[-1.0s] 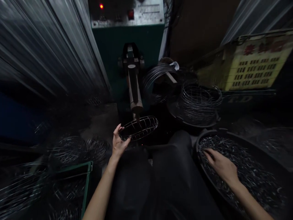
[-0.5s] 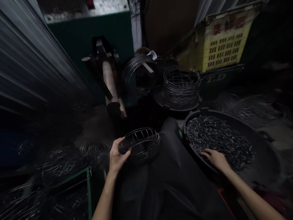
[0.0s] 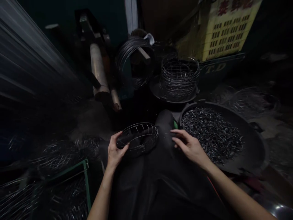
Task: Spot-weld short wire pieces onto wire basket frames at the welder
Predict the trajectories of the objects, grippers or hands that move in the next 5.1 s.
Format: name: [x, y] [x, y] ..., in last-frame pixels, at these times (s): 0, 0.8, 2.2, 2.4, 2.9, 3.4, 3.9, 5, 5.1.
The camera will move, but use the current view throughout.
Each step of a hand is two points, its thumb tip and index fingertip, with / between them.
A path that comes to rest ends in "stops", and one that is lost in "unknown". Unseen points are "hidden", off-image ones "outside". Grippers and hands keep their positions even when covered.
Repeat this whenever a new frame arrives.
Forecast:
round wire basket frame: [138, 139] [129, 129] [129, 129] [129, 129] [126, 126] [124, 123] [122, 119] [130, 127] [131, 128]
short wire piece: [173, 135] [130, 122] [127, 124] [127, 123] [123, 121] [119, 119] [118, 115] hidden hidden
left hand: [127, 142]/[121, 131] [121, 135]/[119, 123] [120, 135]/[118, 123] [121, 135]/[118, 123] [118, 133]/[115, 122] [116, 130]/[112, 120] [114, 126]/[110, 116] [121, 134]/[112, 126] [121, 135]/[113, 127]
right hand: [174, 138]/[171, 133] [133, 132]/[129, 127] [132, 129]/[131, 130] [131, 128]/[131, 129] [128, 127]/[126, 127] [124, 124]/[121, 124] [123, 121]/[119, 120] [192, 142]/[193, 145] [192, 143]/[193, 145]

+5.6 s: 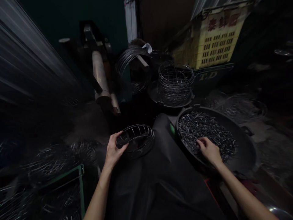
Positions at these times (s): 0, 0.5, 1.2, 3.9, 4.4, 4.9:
round wire basket frame: [135, 141] [135, 136] [126, 131] [134, 140] stops
yellow-handled cutters: hidden hidden hidden [166, 149] [151, 141] [155, 143]
short wire piece: hidden [149, 136] [122, 126] hidden hidden hidden
left hand: [126, 142]/[122, 132] [127, 140]/[125, 129] [119, 137]/[115, 126] [125, 150]/[115, 138] unknown
right hand: [196, 139]/[197, 141] [150, 139]/[148, 137] [128, 132]/[122, 132] [166, 163]/[167, 160] [157, 158]/[154, 148] [153, 160]/[153, 152]

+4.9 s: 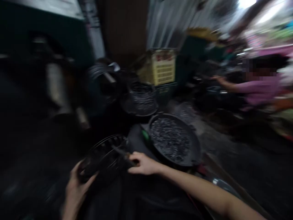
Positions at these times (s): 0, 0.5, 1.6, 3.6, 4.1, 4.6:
round wire basket frame: [103, 159] [104, 162] [106, 162] [98, 155] [99, 157] [100, 160]
left hand: [101, 161]/[95, 152] [92, 176]/[84, 160] [93, 176]/[84, 160] [79, 181]/[66, 172] [81, 181]/[70, 172] [75, 187]/[63, 174]
right hand: [126, 175]/[126, 166] [134, 168]/[136, 165] [137, 161]/[133, 159] unknown

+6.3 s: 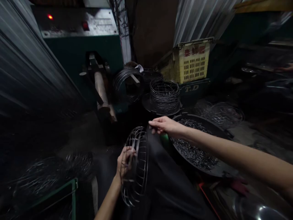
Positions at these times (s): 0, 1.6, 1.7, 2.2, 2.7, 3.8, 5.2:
round wire basket frame: [135, 166] [99, 136] [101, 131] [99, 143] [106, 151] [105, 153] [101, 145]
left hand: [132, 154]/[133, 152] [84, 130]/[97, 131] [84, 127]/[97, 129] [86, 127]/[100, 125] [110, 139]/[109, 131] [109, 136]/[110, 128] [104, 132]/[106, 124]
right hand: [148, 123]/[152, 128] [120, 130]/[121, 130] [120, 130]/[122, 130] [120, 122]/[122, 122] [119, 121]/[121, 119] [119, 121]/[120, 121] [115, 116]/[119, 110]

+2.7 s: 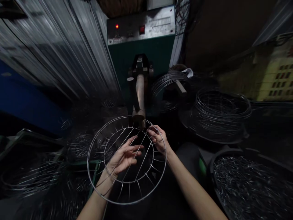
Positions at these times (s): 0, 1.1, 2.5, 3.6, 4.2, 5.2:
round wire basket frame: [127, 158] [126, 159] [124, 148] [129, 153] [133, 159] [126, 153]
left hand: [134, 147]/[135, 136] [134, 144]/[137, 134] [130, 137]/[134, 129] [136, 140]/[137, 131] [135, 143]/[136, 133] [131, 139]/[131, 130]
right hand: [148, 131]/[150, 129] [148, 131]/[149, 130] [146, 124]/[150, 117] [184, 162]/[185, 153] [184, 163]/[184, 154] [176, 151]/[175, 146]

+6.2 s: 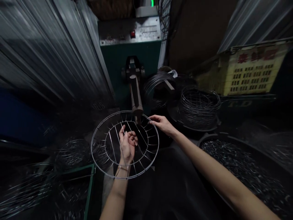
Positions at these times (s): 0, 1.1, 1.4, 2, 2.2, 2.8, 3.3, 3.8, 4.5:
left hand: [128, 131]/[125, 125] [131, 130]/[133, 130] [128, 130]/[129, 131] [128, 128]/[128, 129] [128, 127]/[128, 129] [126, 127]/[124, 129] [123, 128]/[122, 130] [123, 129]/[122, 130] [120, 127]/[122, 130]
right hand: [149, 122]/[147, 120] [162, 131]/[159, 128] [156, 128]/[154, 126] [153, 125]/[151, 124] [153, 124]/[150, 123] [151, 124]/[149, 122] [151, 125]/[150, 123] [153, 127]/[150, 124] [151, 123]/[151, 122]

